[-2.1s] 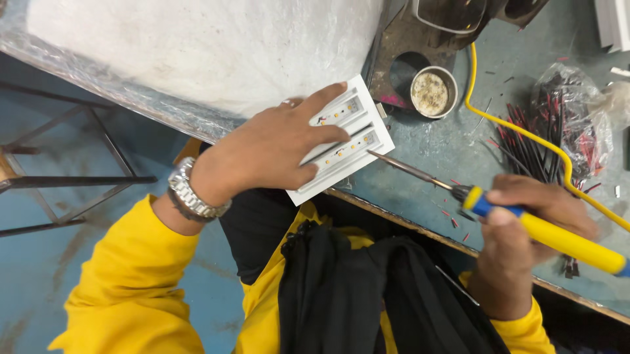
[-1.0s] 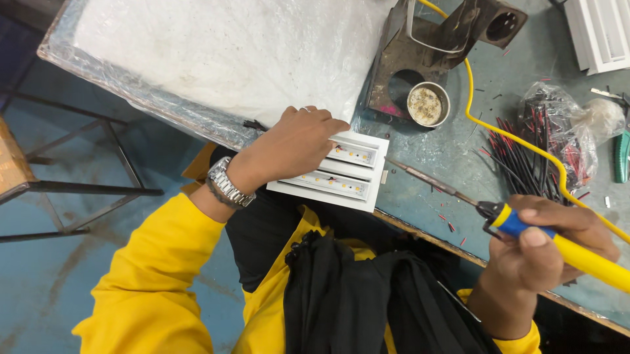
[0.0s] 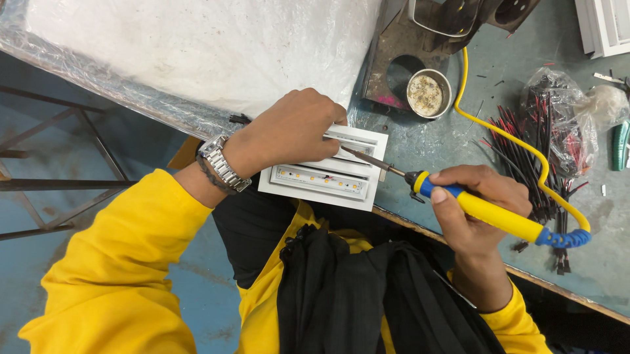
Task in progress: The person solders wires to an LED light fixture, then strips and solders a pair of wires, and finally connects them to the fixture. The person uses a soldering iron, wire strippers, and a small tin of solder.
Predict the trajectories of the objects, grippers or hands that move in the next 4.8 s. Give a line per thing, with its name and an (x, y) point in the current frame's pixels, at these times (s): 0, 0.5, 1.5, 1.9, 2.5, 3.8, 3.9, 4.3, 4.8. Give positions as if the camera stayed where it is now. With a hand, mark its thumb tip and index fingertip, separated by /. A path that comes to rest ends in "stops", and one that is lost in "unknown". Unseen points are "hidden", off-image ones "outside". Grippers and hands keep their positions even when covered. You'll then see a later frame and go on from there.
white LED light fixture: (325, 163) (331, 164) (345, 159) (332, 162) (333, 157) (336, 119) (337, 118) (342, 128) (340, 132)
yellow and blue soldering iron: (463, 200) (465, 195) (501, 190) (561, 209) (548, 210) (515, 217) (499, 210) (469, 187) (456, 179)
left hand: (331, 143)/(336, 127) (337, 142)/(341, 127) (354, 138)/(354, 124) (327, 151)/(353, 97) (322, 198)/(271, 153) (311, 124)/(318, 105) (306, 136)/(318, 103) (303, 137)/(318, 109) (307, 130)/(346, 82)
right hand: (436, 188)/(441, 177) (443, 181)/(446, 170) (474, 177)/(476, 166) (578, 209)/(573, 196) (577, 228)/(567, 195) (523, 217)/(514, 200) (503, 211)/(497, 202) (454, 180)/(455, 166) (427, 169)/(427, 157)

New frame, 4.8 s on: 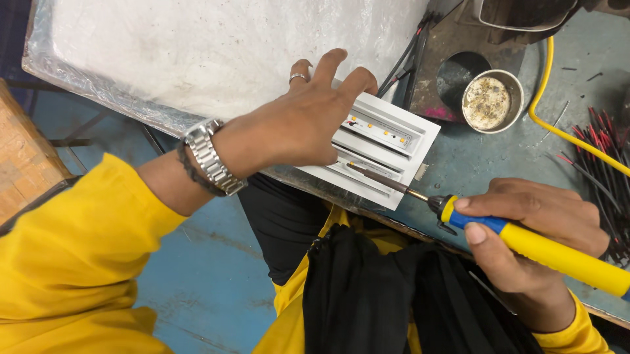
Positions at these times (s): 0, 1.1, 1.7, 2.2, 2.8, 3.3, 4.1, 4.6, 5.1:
white LED light fixture: (366, 146) (364, 146) (368, 145) (367, 143) (364, 143) (359, 140) (353, 142) stops
yellow and blue soldering iron: (502, 231) (488, 224) (489, 221) (490, 220) (496, 226) (510, 228) (535, 212) (519, 180) (505, 176)
left hand: (330, 143)/(374, 88) (329, 146)/(369, 85) (331, 141)/(373, 83) (329, 147)/(373, 84) (325, 151)/(374, 85) (325, 161)/(335, 94) (333, 124)/(339, 79) (334, 175)/(346, 124) (324, 178)/(343, 127)
right hand: (466, 214)/(467, 196) (452, 208)/(451, 191) (453, 207)/(452, 190) (453, 205)/(453, 189) (461, 212)/(462, 193) (479, 220)/(487, 195) (498, 196)/(505, 181) (490, 171)/(494, 151) (472, 169)/(476, 150)

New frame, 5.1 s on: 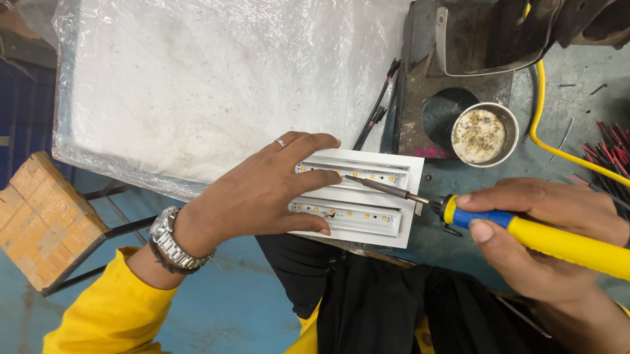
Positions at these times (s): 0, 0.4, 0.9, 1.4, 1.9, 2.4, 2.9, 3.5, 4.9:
white LED light fixture: (350, 196) (350, 196) (348, 197) (346, 197) (344, 196) (344, 197) (344, 197) (342, 198) (348, 177)
yellow and blue soldering iron: (507, 223) (501, 222) (500, 225) (503, 225) (518, 233) (516, 235) (503, 238) (536, 251) outside
left hand: (325, 232)/(336, 179) (324, 235)/(334, 185) (322, 235)/(334, 185) (321, 236)/(333, 189) (318, 235)/(330, 188) (319, 234)/(331, 186) (319, 235)/(331, 186) (318, 237)/(329, 187) (332, 227)/(321, 115)
right hand: (472, 217)/(473, 195) (464, 217)/(467, 197) (459, 217)/(461, 196) (460, 216)/(459, 198) (465, 223)/(464, 202) (463, 225)/(465, 212) (450, 225)/(457, 219) (481, 238)/(482, 221) (431, 189)/(466, 126)

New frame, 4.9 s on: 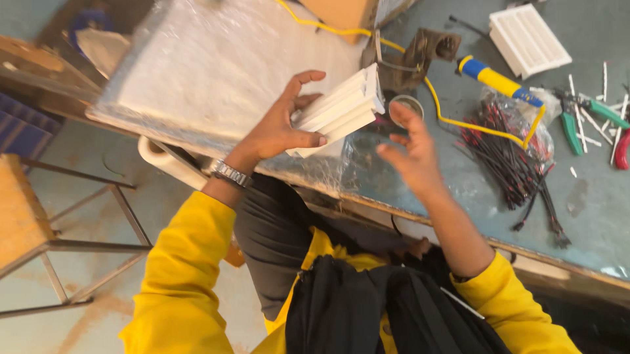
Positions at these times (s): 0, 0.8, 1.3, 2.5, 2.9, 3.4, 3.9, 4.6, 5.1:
white LED light fixture: (335, 111) (314, 101) (304, 93) (287, 102) stops
pair of black cables with red wire ends: hidden (382, 123) (440, 190) (388, 203) (370, 201) (334, 216) (378, 274) (346, 240) (341, 232)
left hand: (323, 144)/(321, 76) (312, 106)/(308, 91) (340, 121)/(312, 83) (397, 205)/(399, 202) (372, 203)/(374, 200) (347, 217)/(347, 213) (385, 276)/(387, 273) (356, 243)/(353, 245) unknown
right hand: (382, 145)/(397, 103) (376, 131)/(378, 134) (447, 205)/(434, 210) (430, 215)/(422, 201) (424, 212)/(417, 198) (388, 276)/(379, 265) (406, 289)/(394, 259) (478, 253)/(459, 233) (520, 216)/(480, 212)

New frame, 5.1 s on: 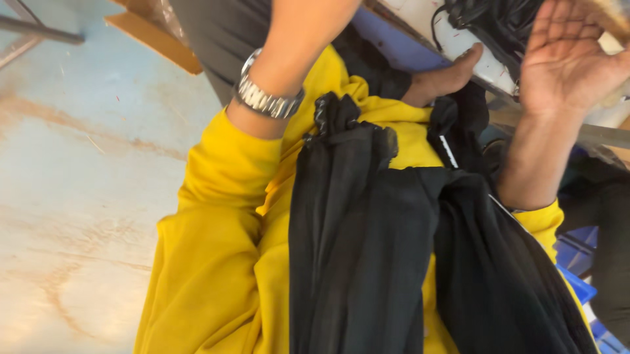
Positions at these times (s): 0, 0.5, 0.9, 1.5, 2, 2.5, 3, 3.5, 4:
pair of black cables with red wire ends: outside outside outside outside (459, 87) (473, 103) (456, 70) (470, 60) (416, 23)
checked cloth rag: hidden hidden hidden hidden (558, 125) (533, 102) outside outside (539, 77)
right hand: outside/(596, 13) outside outside outside (512, 175)/(528, 148) (486, 133)/(500, 136) (581, 93)/(552, 78) (558, 102)/(553, 103) (487, 140)/(505, 100)

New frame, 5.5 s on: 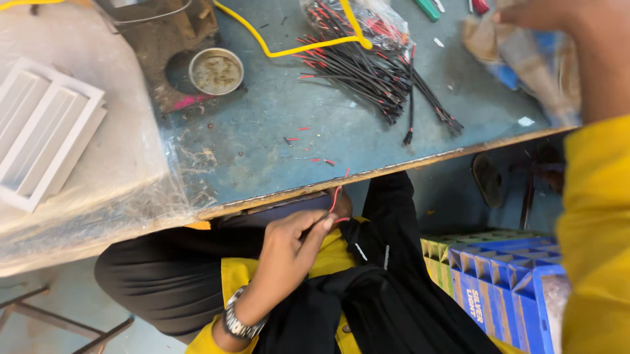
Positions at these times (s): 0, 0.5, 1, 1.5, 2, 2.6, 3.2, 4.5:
pair of black cables with red wire ends: (328, 215) (291, 199) (294, 208) (303, 208) (311, 212) (312, 211) (311, 217) (313, 216)
green-handled wire strippers: (427, 9) (398, 91) (372, 165) (349, 231) (348, 232) (350, 231) (351, 236) (347, 238)
left hand: (327, 223)/(329, 215) (298, 202)/(311, 198) (306, 210)/(311, 204) (316, 210)/(323, 204) (321, 216)/(327, 206) (320, 214)/(326, 204) (321, 217)/(325, 211) (322, 221)/(322, 218)

